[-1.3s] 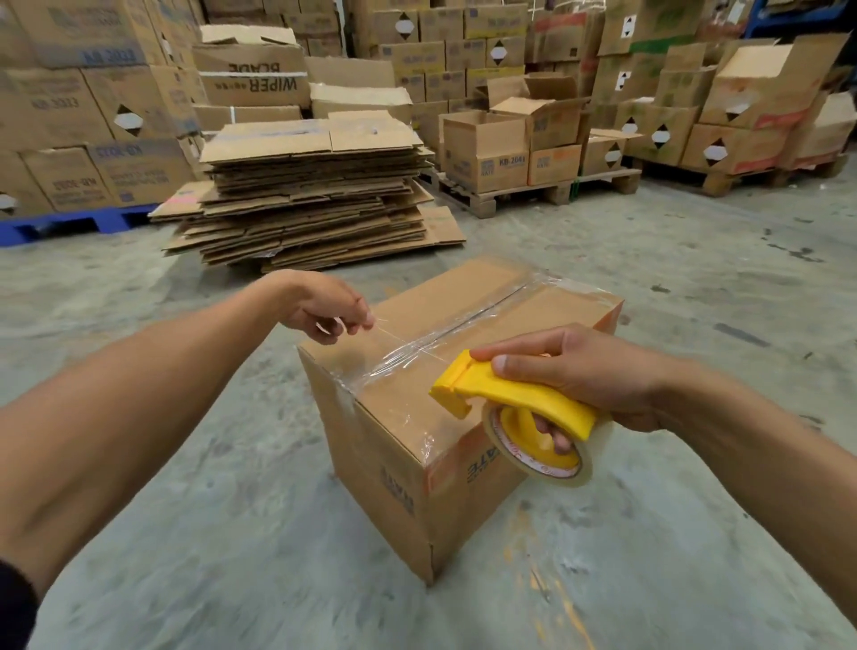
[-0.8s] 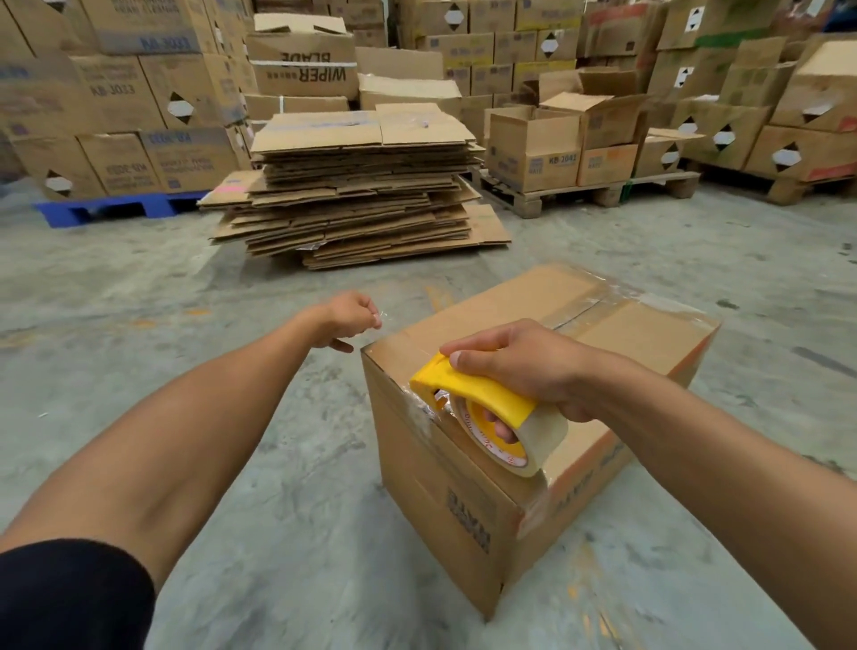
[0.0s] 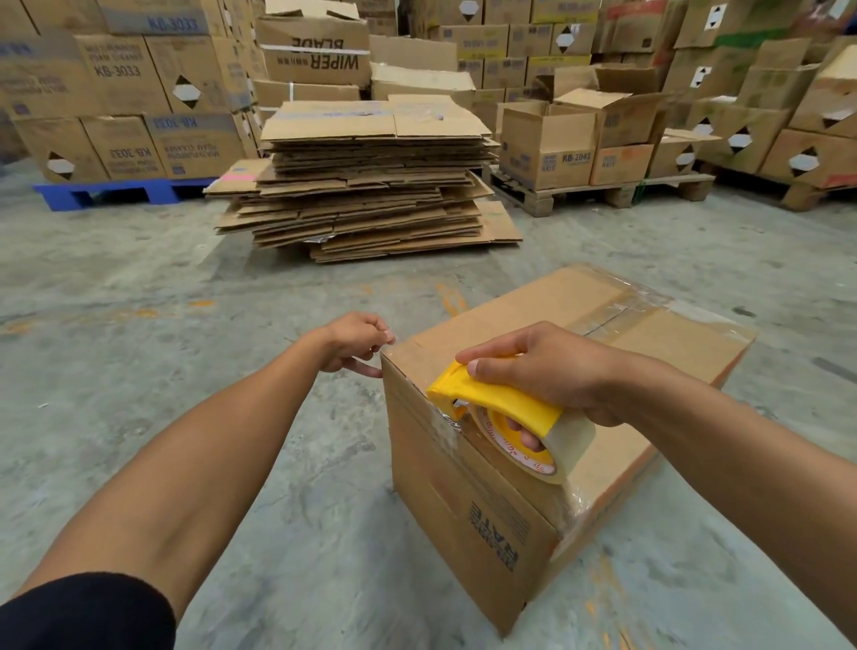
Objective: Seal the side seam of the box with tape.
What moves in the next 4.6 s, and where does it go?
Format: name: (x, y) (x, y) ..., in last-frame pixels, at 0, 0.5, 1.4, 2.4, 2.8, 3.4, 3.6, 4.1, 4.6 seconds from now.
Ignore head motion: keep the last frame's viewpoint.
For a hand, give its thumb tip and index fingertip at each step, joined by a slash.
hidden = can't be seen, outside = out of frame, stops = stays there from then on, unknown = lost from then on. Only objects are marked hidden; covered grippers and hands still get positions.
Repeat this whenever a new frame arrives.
brown cardboard box with orange stripe: (542, 436) (542, 436) (542, 436) (542, 436) (542, 436) (542, 436) (542, 436) (581, 416) (533, 406)
yellow tape dispenser with clear tape: (513, 420) (520, 423) (515, 423) (627, 543) (626, 540) (682, 596) (671, 574) outside outside
left hand: (388, 339)/(391, 344) (400, 351)/(399, 355) (407, 353)/(430, 316) (529, 534)/(560, 424) (515, 491)/(550, 405) (600, 489)/(568, 413) (597, 493)/(570, 410) (594, 522)/(595, 446) (419, 450)/(442, 403)
right hand: (468, 364)/(450, 356) (470, 364)/(453, 360) (472, 364)/(456, 360) (613, 485)/(580, 466) (631, 487)/(596, 468) (678, 539)/(638, 524) (669, 515)/(638, 526) outside outside/(551, 617)

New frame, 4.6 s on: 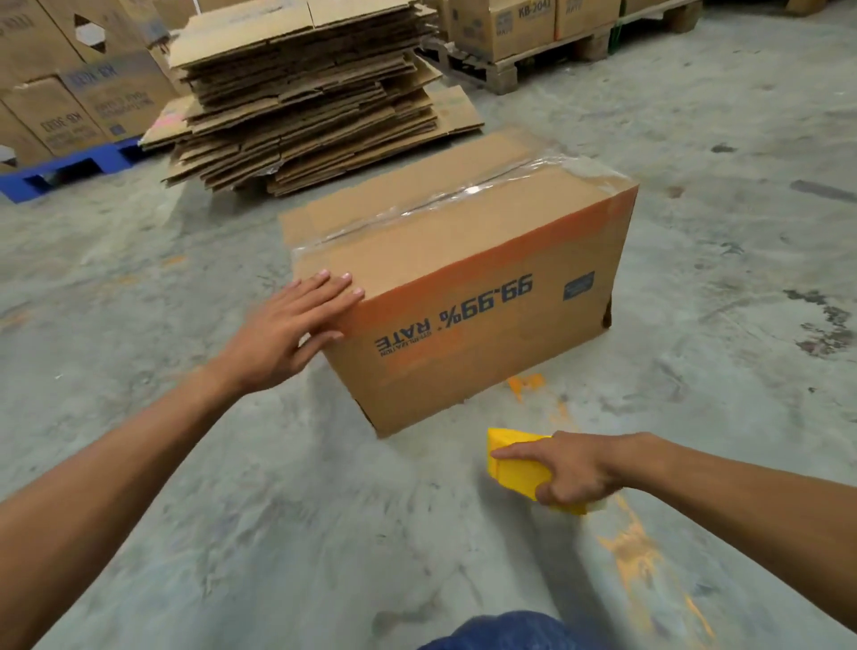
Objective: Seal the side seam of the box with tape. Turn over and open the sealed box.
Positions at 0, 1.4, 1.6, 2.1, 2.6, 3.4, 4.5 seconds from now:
brown cardboard box with orange stripe: (462, 279) (442, 282) (442, 281) (347, 265) (345, 279) (349, 305) (319, 268)
yellow tape dispenser with clear tape: (536, 472) (533, 395) hidden hidden hidden hidden hidden
left hand: (341, 332)/(357, 288) (307, 229)/(277, 227) (306, 229)/(276, 228) (179, 243)/(145, 242) (229, 321)/(148, 300) (185, 297)/(164, 312) (231, 351)/(179, 332)
right hand: (534, 492)/(491, 450) (493, 166)/(509, 147) (497, 166)/(521, 150) (396, 147)/(419, 116) (420, 216)/(439, 149) (410, 199)/(418, 193) (412, 240)/(430, 181)

